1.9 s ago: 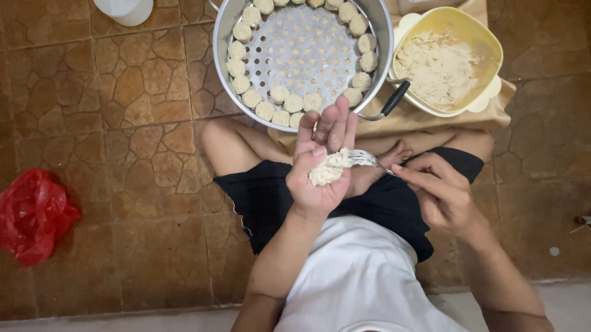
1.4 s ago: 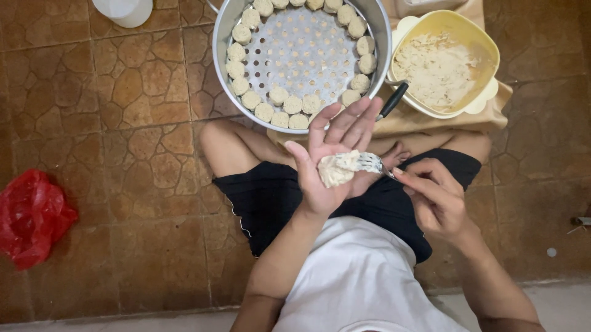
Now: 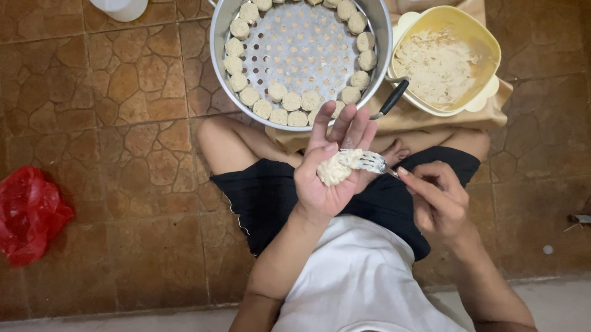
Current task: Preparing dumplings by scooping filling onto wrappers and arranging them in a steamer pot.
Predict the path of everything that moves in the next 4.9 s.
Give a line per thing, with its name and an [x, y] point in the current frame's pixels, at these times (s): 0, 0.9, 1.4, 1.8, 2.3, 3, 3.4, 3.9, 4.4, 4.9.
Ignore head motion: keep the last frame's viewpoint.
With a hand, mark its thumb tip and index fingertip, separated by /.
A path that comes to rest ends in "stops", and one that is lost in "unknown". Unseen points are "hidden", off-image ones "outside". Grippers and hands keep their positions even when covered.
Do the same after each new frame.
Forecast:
small round dough dumpling: [334, 169] [344, 158] [336, 157] [343, 156] [335, 157] [338, 162] [342, 160] [341, 153] [340, 153] [346, 154]
left hand: [334, 147]/[329, 103] [337, 144]/[353, 94] [337, 137]/[328, 103] [318, 128]/[347, 108] [334, 138]/[329, 106] [342, 141]/[341, 96] [310, 127]/[343, 96] [340, 129]/[343, 97] [319, 118]/[351, 97] [340, 127]/[349, 99]
right hand: [417, 186]/[401, 172] [421, 188]/[405, 170] [416, 182]/[400, 166] [419, 195]/[401, 173] [423, 197]/[404, 174] [425, 181]/[409, 164] [419, 197]/[402, 177] [418, 192]/[398, 170] [415, 196]/[400, 174] [420, 193]/[403, 171]

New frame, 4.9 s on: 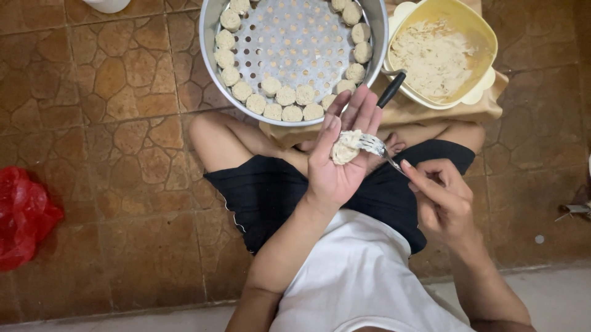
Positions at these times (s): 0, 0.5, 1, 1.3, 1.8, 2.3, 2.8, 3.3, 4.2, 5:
metal fork: [393, 162] [396, 167] [403, 171] [409, 175] [414, 167] [427, 166] [432, 160] [443, 150] [422, 153] [411, 159]
small round dough dumpling: [344, 148] [340, 150] [335, 151] [341, 155] [350, 157] [349, 155] [351, 152] [342, 142] [356, 148] [350, 148]
left hand: [338, 122]/[347, 92] [338, 127]/[343, 94] [333, 125]/[336, 93] [331, 121]/[346, 104] [354, 139]/[355, 110] [358, 145]/[359, 118] [343, 127]/[354, 111] [330, 111]/[343, 97] [350, 120]/[367, 102] [336, 115]/[353, 99]
right hand: [419, 188]/[402, 165] [421, 192]/[406, 170] [437, 189]/[422, 170] [448, 185]/[427, 172] [463, 182]/[433, 165] [476, 174]/[446, 161] [488, 165]/[453, 155] [488, 173]/[468, 153] [460, 170]/[436, 154] [456, 185]/[431, 157]

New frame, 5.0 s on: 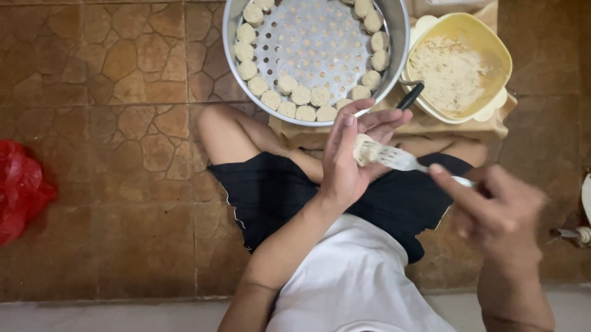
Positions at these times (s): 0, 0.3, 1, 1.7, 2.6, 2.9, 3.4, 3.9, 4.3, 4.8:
metal fork: [420, 167] [413, 163] [435, 164] [410, 169] [413, 171] [425, 168] [416, 167] [412, 167] [442, 165] [411, 170]
small round dough dumpling: [364, 150] [358, 145] [354, 145] [344, 147] [357, 150] [357, 151] [346, 145] [352, 150] [350, 147] [346, 145]
left hand: [352, 116]/[371, 102] [346, 115]/[363, 99] [333, 114]/[356, 97] [336, 111]/[350, 82] [357, 118]/[370, 93] [355, 118]/[366, 94] [338, 105]/[355, 81] [354, 123]/[354, 89] [350, 124]/[351, 89] [348, 113]/[354, 81]
right hand: [463, 196]/[441, 166] [447, 190]/[427, 163] [465, 192]/[453, 166] [445, 190]/[423, 168] [449, 194]/[424, 171] [462, 185]/[440, 170] [445, 180]/[431, 165] [445, 189]/[422, 166] [475, 190]/[459, 163] [446, 182]/[425, 166]

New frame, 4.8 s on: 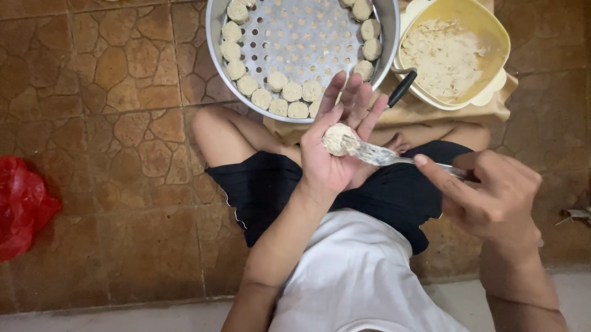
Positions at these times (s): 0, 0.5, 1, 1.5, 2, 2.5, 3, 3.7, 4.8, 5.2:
metal fork: [408, 160] [406, 167] [410, 163] [409, 160] [406, 164] [399, 162] [408, 161] [401, 170] [405, 160] [407, 160]
left hand: [338, 106]/[342, 72] [343, 115]/[341, 87] [340, 121]/[334, 92] [326, 99]/[343, 68] [340, 115]/[329, 83] [340, 116]/[329, 86] [338, 112]/[327, 84] [336, 114]/[319, 88] [342, 125]/[339, 91] [345, 124]/[344, 96]
right hand: [445, 172]/[422, 156] [442, 189]/[420, 165] [445, 184]/[425, 163] [448, 172]/[425, 158] [426, 198]/[421, 166] [440, 182]/[414, 161] [421, 199]/[422, 160] [440, 188]/[416, 171] [443, 189]/[421, 161] [437, 192]/[424, 162]

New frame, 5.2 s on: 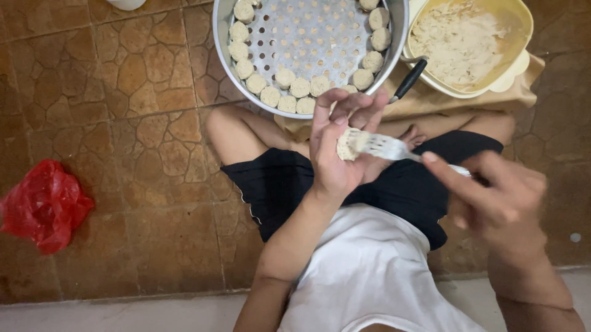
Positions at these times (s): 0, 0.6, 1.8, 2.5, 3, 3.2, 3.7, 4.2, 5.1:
metal fork: [414, 157] [423, 157] [420, 159] [424, 159] [419, 158] [417, 154] [413, 159] [423, 156] [430, 157]
left hand: [347, 122]/[344, 94] [336, 115]/[338, 92] [335, 116]/[337, 87] [340, 123]/[337, 87] [337, 122]/[340, 89] [333, 106]/[347, 74] [345, 126]/[338, 90] [335, 122]/[339, 80] [344, 120]/[341, 84]
right hand: [447, 190]/[431, 159] [464, 184]/[437, 157] [460, 184]/[434, 160] [451, 191]/[439, 161] [457, 183]/[433, 159] [453, 173]/[432, 155] [443, 185]/[428, 161] [457, 178]/[437, 156] [452, 173]/[448, 158]

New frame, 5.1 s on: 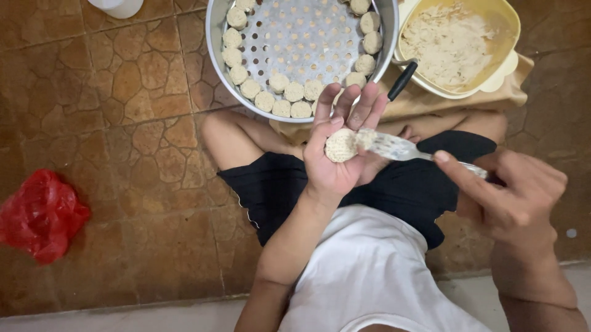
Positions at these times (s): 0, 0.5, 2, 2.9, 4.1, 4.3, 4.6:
metal fork: [426, 156] [416, 156] [486, 13] [484, 19] [488, 23] [475, 17] [463, 35]
small round dough dumpling: [341, 145] [341, 142] [347, 87] [352, 83] [352, 83] [353, 84] [344, 93]
left hand: [339, 121]/[335, 85] [338, 113]/[338, 85] [343, 64]/[354, 40] [344, 60]/[358, 37] [345, 60]/[359, 38] [345, 61]/[359, 39] [336, 65]/[348, 46]
right hand: [448, 172]/[443, 156] [466, 172]/[431, 154] [501, 23]/[503, 30] [496, 21]/[506, 29] [494, 18]/[509, 33] [485, 21]/[499, 33] [487, 38]/[483, 50]

